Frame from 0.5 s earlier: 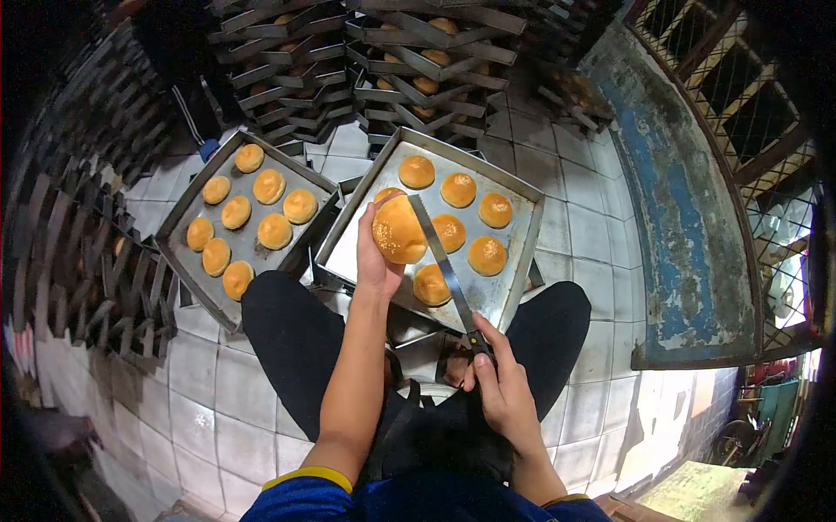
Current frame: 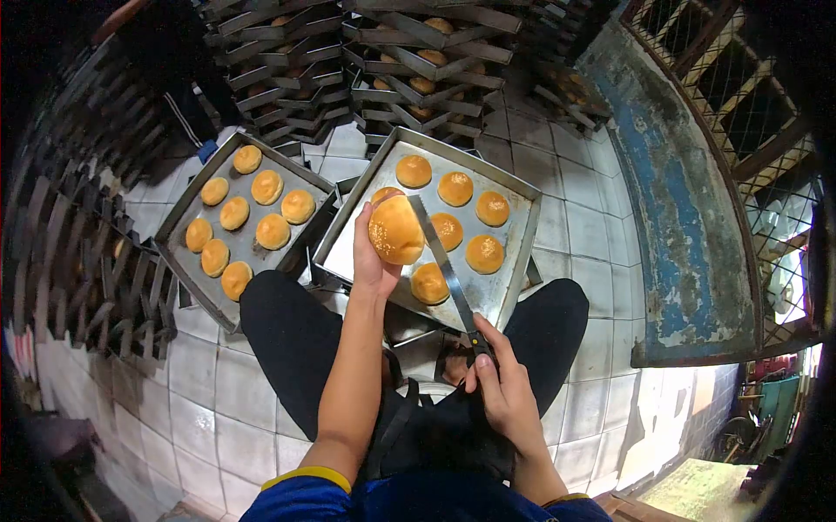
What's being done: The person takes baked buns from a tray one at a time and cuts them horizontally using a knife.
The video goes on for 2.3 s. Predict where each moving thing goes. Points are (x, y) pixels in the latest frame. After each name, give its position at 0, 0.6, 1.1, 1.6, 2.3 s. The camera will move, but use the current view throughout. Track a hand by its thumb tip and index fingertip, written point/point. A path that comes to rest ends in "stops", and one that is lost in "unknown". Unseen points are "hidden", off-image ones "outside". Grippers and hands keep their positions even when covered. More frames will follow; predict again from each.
golden sesame bun: (396, 230) (423, 265) (435, 268) (445, 230) (455, 262)
long black-handled knife: (452, 282) (462, 285) (460, 280) (475, 266) (458, 279)
left hand: (366, 206)/(396, 197) (402, 221)/(429, 229) (392, 208)/(447, 230) (447, 237)/(436, 202) (450, 281)/(457, 243)
right hand: (484, 358)/(480, 319) (490, 347)/(483, 309) (482, 339)/(475, 303) (495, 332)/(493, 294) (487, 334)/(478, 297)

